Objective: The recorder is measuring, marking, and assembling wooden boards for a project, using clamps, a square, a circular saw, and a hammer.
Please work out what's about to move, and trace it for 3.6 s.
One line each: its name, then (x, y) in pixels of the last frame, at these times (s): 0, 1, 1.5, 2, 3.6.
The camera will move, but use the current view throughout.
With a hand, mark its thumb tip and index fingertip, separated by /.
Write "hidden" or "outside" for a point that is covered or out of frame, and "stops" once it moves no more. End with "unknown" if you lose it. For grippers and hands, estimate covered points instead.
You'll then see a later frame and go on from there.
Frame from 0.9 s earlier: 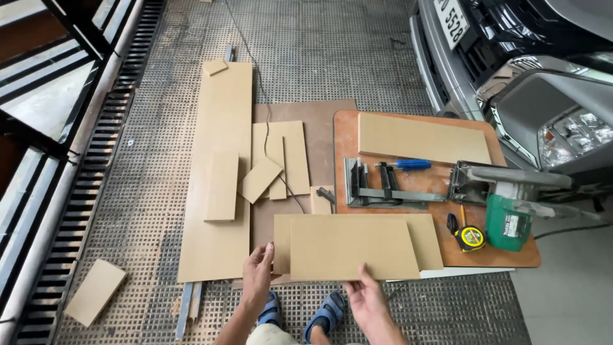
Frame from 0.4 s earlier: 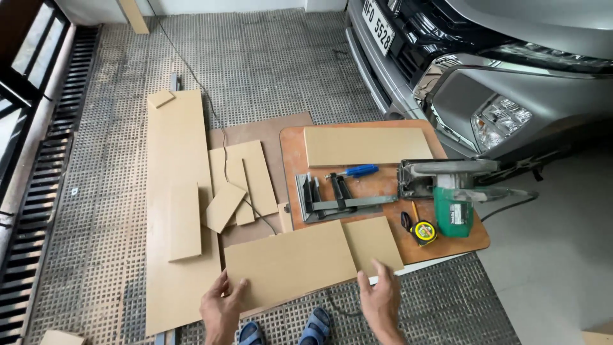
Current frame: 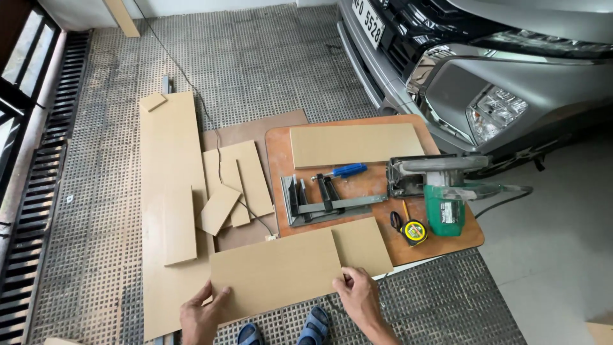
short tan wooden board: (278, 274) (276, 268) (286, 261) (271, 271) (327, 135)
right hand: (335, 281)/(343, 270) (343, 287)/(335, 264) (337, 275)/(339, 252) (319, 234)/(317, 227) (349, 169)/(328, 116)

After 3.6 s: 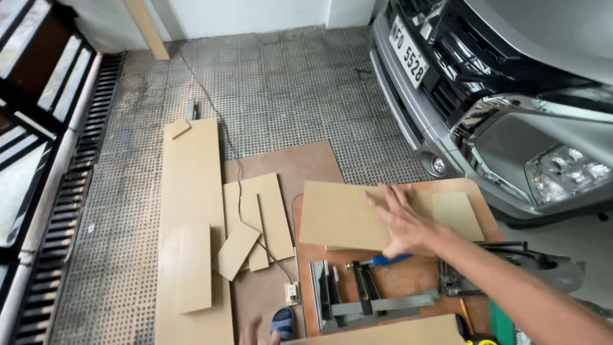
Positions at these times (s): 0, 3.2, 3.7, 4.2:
short tan wooden board: (362, 217) (378, 212) (301, 148) (287, 192)
long tan wooden board: (402, 334) hidden (388, 254) (393, 218)
stack of long tan boards: (448, 217) (454, 182) (387, 74) (352, 116)
left hand: (280, 317)/(258, 298) (363, 222)/(351, 200) (268, 188)/(270, 170) (253, 232)/(256, 212)

